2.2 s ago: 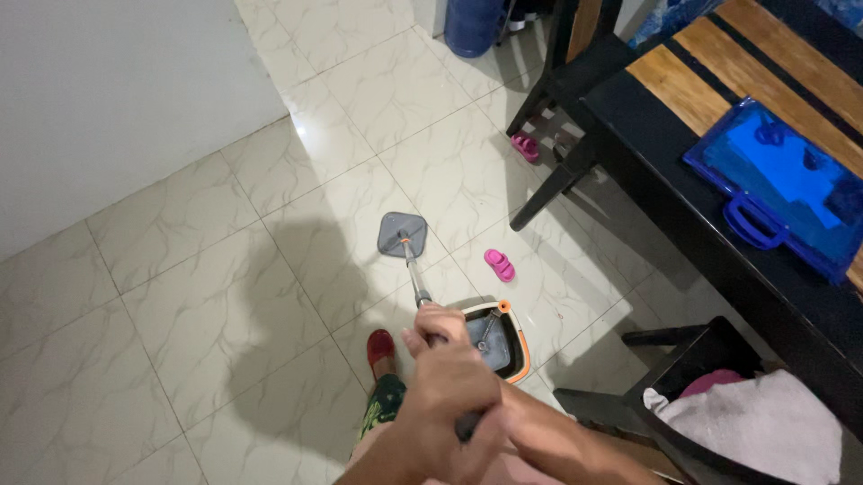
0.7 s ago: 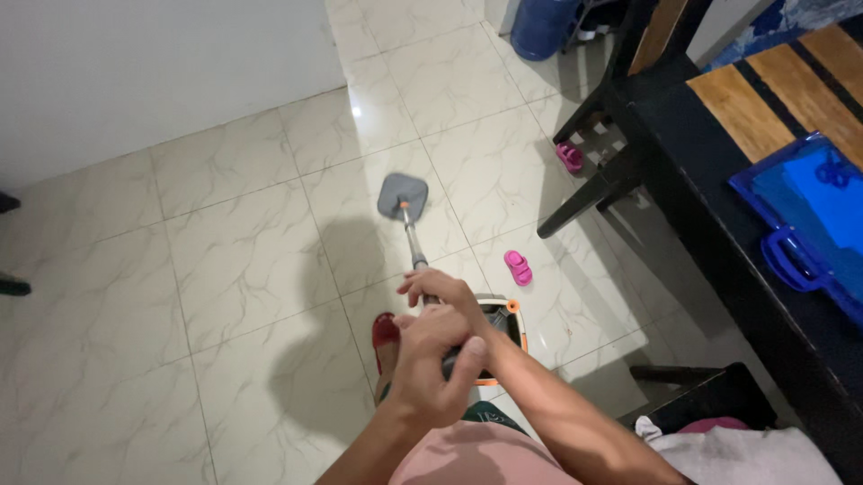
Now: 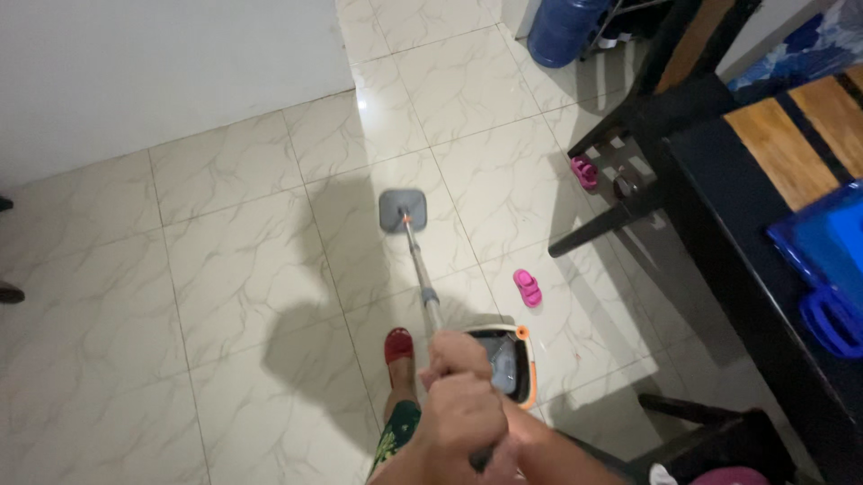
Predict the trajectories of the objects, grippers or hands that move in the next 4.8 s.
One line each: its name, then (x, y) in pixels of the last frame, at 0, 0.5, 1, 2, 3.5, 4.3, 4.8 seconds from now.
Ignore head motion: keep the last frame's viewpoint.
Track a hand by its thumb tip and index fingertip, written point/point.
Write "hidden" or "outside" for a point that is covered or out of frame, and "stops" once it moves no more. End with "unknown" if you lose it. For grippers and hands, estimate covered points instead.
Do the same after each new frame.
gray flat mop with long handle: (425, 283) (369, 148) (405, 243) (456, 434) (331, 209) (412, 315) (375, 135)
left hand: (518, 442)/(483, 438) (421, 231)/(411, 234) (468, 321)/(458, 328) outside (373, 282)/(367, 287) (480, 445)/(467, 442) (394, 230)/(390, 228)
right hand: (418, 362)/(443, 364) (367, 215)/(386, 211) (402, 298)/(424, 296) outside (333, 268)/(353, 268) (419, 367)/(436, 381) (371, 200)/(373, 193)

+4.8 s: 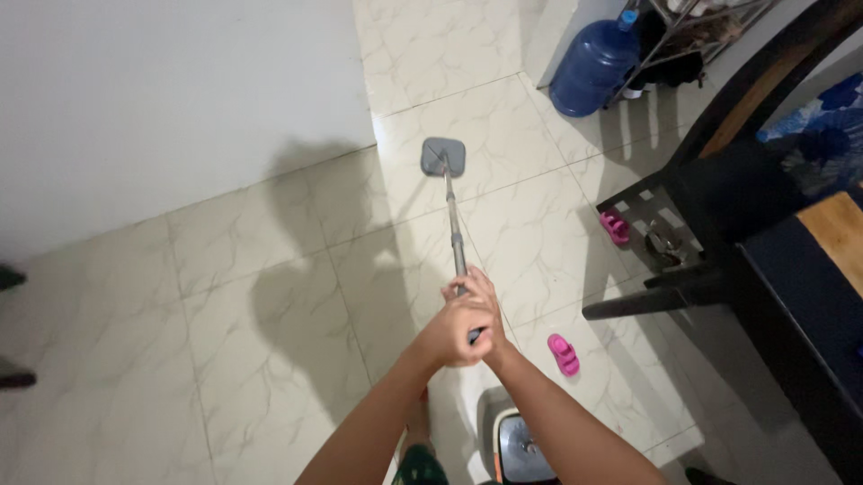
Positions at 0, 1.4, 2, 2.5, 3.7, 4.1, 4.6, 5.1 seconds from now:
gray flat mop with long handle: (456, 230) (510, 470) outside outside (473, 441) outside outside outside
left hand: (485, 337)/(480, 335) outside outside outside outside outside outside outside
right hand: (448, 295)/(452, 289) outside outside outside outside/(485, 473) outside outside outside

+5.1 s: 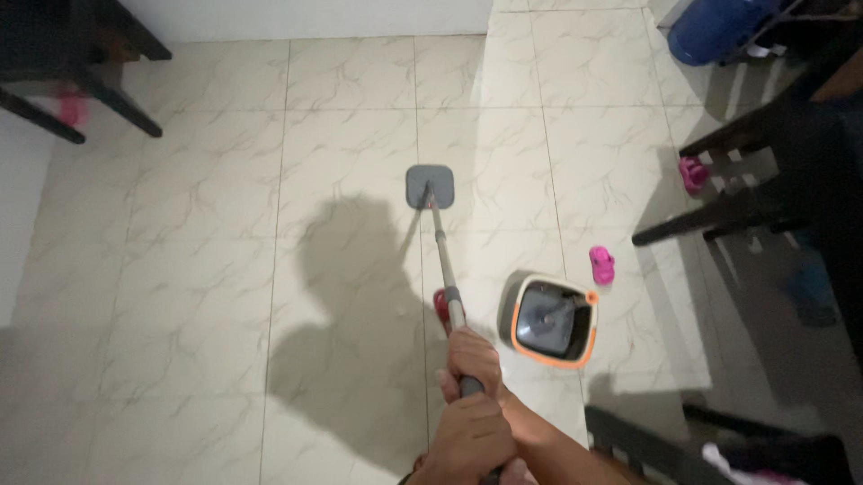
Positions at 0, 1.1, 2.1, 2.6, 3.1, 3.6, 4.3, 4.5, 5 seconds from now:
gray flat mop with long handle: (449, 280) (436, 75) (372, 423) (379, 272) (377, 45) (379, 64) (293, 373) (260, 440) (239, 351)
left hand: (532, 472)/(501, 459) (475, 167)/(464, 169) outside (443, 439)/(421, 441) (421, 113)/(401, 122) (422, 146)/(407, 154) outside outside outside
right hand: (440, 367)/(462, 376) (424, 156)/(442, 144) (366, 482)/outside (371, 363)/(394, 374) (377, 110)/(392, 110) (379, 128)/(381, 122) (269, 465)/(305, 464) outside (236, 425)/(270, 451)

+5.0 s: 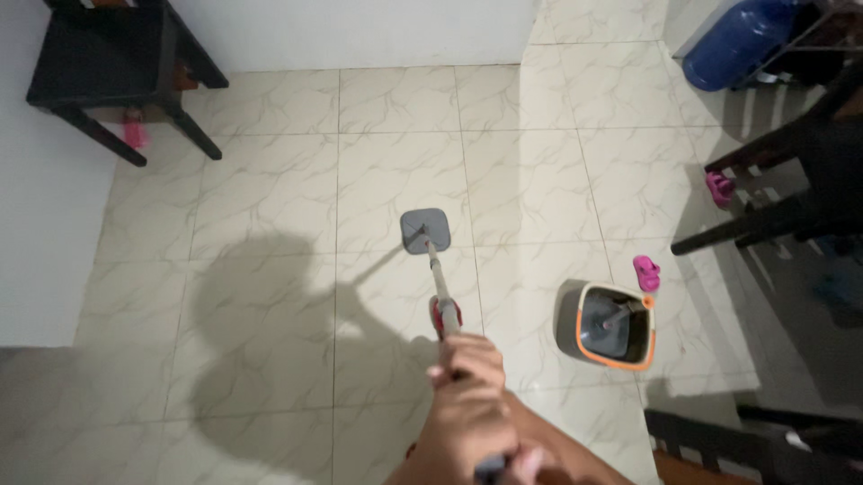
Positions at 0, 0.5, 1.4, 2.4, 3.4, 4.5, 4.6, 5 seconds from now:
gray flat mop with long handle: (442, 291) (449, 76) (433, 100) (344, 442) (368, 124) (313, 299) (306, 319) (311, 328)
left hand: (532, 430)/(499, 435) (507, 152)/(490, 157) (477, 171)/(468, 174) outside (404, 212)/(395, 212) (376, 414)/(341, 411) (368, 432)/(335, 435) (364, 440)/(340, 453)
right hand: (431, 357)/(457, 380) (447, 133)/(465, 135) (419, 167)/(444, 156) (338, 459)/(363, 483) (363, 191)/(380, 189) (312, 326)/(341, 346) (306, 344)/(338, 365) (317, 363)/(345, 389)

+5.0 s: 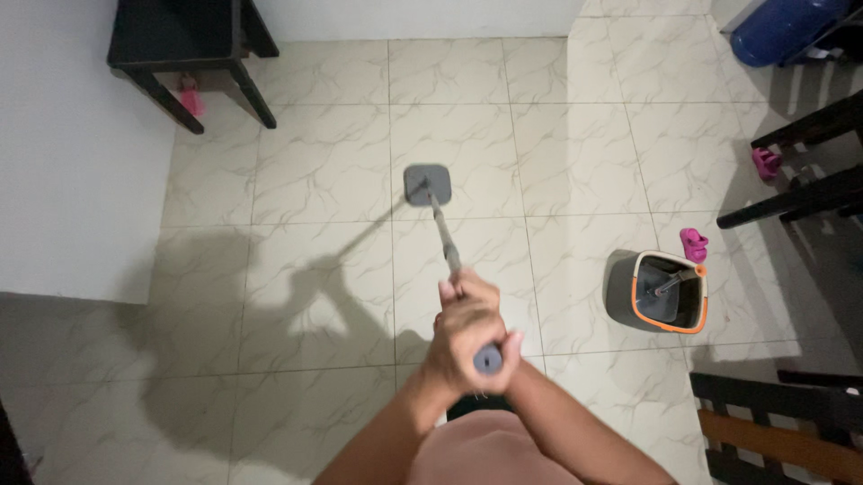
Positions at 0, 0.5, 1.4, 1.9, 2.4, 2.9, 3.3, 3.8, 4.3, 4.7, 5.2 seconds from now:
gray flat mop with long handle: (446, 242) (450, 207) (444, 251) (447, 87) (422, 17) (403, 69) (354, 204) (336, 276) (347, 211) (355, 100) (358, 44)
left hand: (512, 331)/(492, 342) (499, 275)/(484, 283) (514, 346)/(492, 358) (496, 173)/(485, 178) (464, 86)/(451, 88) (442, 146)/(431, 144) (395, 295)/(384, 295) (404, 381)/(380, 383) (406, 320)/(374, 332) (395, 195)/(377, 196) (395, 125)/(379, 124)
right hand: (442, 279)/(465, 304) (436, 236)/(457, 249) (439, 288)/(456, 309) (444, 134)/(456, 151) (408, 89)/(422, 82) (380, 136)/(403, 134) (331, 257)/(359, 264) (338, 312)/(355, 327) (336, 262)/(361, 284) (344, 163)/(357, 169) (348, 119)/(363, 111)

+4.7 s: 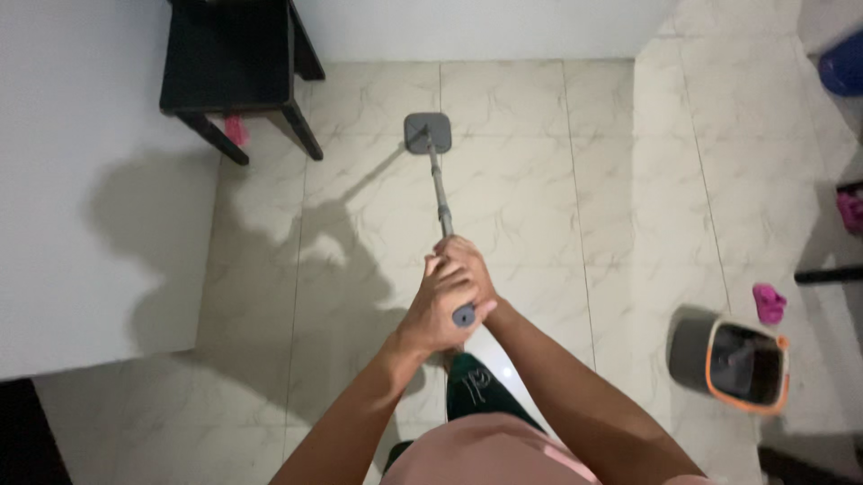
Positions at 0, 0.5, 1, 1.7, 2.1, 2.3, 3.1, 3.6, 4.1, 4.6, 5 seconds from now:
gray flat mop with long handle: (442, 202) (437, 129) (377, 292) outside (359, 442) (347, 272) (335, 357) outside (338, 427) (360, 421) outside
left hand: (489, 307)/(470, 308) (479, 217)/(462, 217) (435, 400)/(421, 405) outside outside (402, 390)/(387, 396) (391, 479)/outside outside outside outside outside
right hand: (428, 262)/(442, 268) (423, 200)/(439, 191) (365, 351)/(395, 347) outside outside (345, 339)/(367, 343) (331, 418)/(360, 418) outside (339, 467)/(362, 477) (356, 451)/(378, 457) outside

